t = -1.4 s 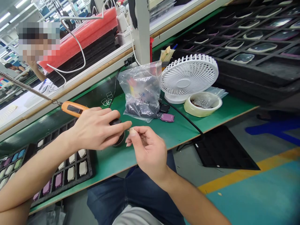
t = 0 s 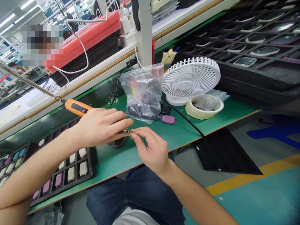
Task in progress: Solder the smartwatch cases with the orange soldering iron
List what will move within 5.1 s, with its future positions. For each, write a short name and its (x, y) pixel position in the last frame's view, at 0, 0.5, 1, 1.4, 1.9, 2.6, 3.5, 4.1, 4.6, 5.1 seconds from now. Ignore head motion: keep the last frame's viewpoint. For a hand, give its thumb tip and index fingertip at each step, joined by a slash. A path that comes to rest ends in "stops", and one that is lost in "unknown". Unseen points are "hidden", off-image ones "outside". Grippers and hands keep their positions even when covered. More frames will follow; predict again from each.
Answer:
orange corded iron/driver tool: (89, 113) (103, 131) (96, 124) (95, 127) (99, 134) (102, 140) (108, 143) (131, 133) (105, 135) (111, 129)
white smartwatch case: (83, 168) (83, 168) (83, 168) (83, 168) (83, 168) (83, 168) (83, 168) (83, 168) (84, 162) (102, 155)
left hand: (128, 134)/(129, 124) (127, 149)/(129, 152) (110, 166)/(109, 157) (111, 163)/(116, 159) (113, 171)/(119, 177) (119, 170)/(126, 179) unknown
right hand: (131, 138)/(130, 134) (100, 141)/(101, 133) (91, 128)/(97, 124) (93, 122)/(91, 121) (99, 124)/(92, 122) (106, 129)/(96, 127) (108, 148)/(104, 134) (130, 118)/(129, 131) (102, 140)/(105, 131) (110, 137)/(111, 126)

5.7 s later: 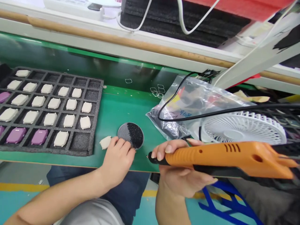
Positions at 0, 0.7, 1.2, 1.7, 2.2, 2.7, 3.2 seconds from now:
orange corded iron/driver tool: (216, 159) (175, 147) (168, 146) (158, 150) (143, 147) (139, 154) (148, 150)
white smartwatch case: (106, 142) (117, 153) (120, 157) stops
left hand: (132, 149)/(132, 151) (111, 160)/(122, 154) (119, 161)/(123, 156) (122, 163)/(125, 156) (119, 162)/(124, 158) (120, 161)/(124, 157) (121, 162)/(124, 155)
right hand: (214, 176)/(190, 141) (180, 162)/(160, 137) (201, 164)/(158, 134) (168, 153)/(160, 139) (156, 149)/(144, 138) (150, 152)/(134, 154) (152, 152)/(145, 142)

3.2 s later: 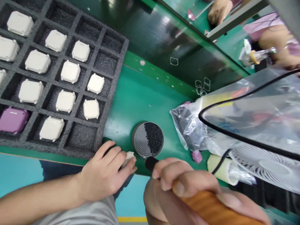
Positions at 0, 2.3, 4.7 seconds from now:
orange corded iron/driver tool: (204, 203) (200, 202) (184, 196)
left hand: (131, 167)/(135, 159) (134, 172)/(135, 162) (131, 168)/(135, 162)
right hand: (217, 214)/(197, 181) (219, 212)/(212, 197) (207, 215)/(176, 195)

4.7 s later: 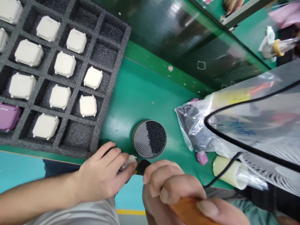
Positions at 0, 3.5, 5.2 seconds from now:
orange corded iron/driver tool: (187, 207) outside outside
white smartwatch case: (129, 162) (77, 134) (77, 134)
white smartwatch case: (46, 126) (37, 128) (110, 165)
left hand: (130, 169)/(135, 163) (53, 135)/(39, 110) (110, 165)/(113, 157)

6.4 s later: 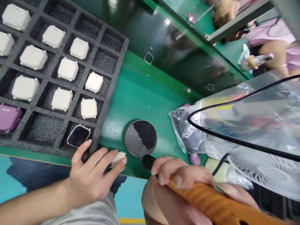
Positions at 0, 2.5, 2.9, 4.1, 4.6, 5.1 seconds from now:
orange corded iron/driver tool: (206, 199) (181, 210) (202, 199) hidden hidden (193, 208)
white smartwatch case: (118, 160) (123, 165) (127, 166) (125, 166) (126, 166) (125, 164)
left hand: (119, 164)/(125, 161) (125, 174)/(129, 166) (126, 181)/(130, 168) (127, 176)/(132, 168) (128, 176)/(131, 168) (130, 181)/(130, 167)
right hand: outside/(228, 191) outside/(198, 215) (228, 205)/(216, 190) unknown

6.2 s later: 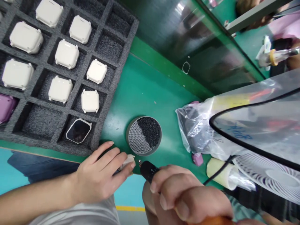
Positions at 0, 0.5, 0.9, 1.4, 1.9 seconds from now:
orange corded iron/driver tool: (192, 211) (182, 206) (197, 207) (220, 208) (203, 216)
right hand: outside/(184, 219) outside/(173, 212) unknown

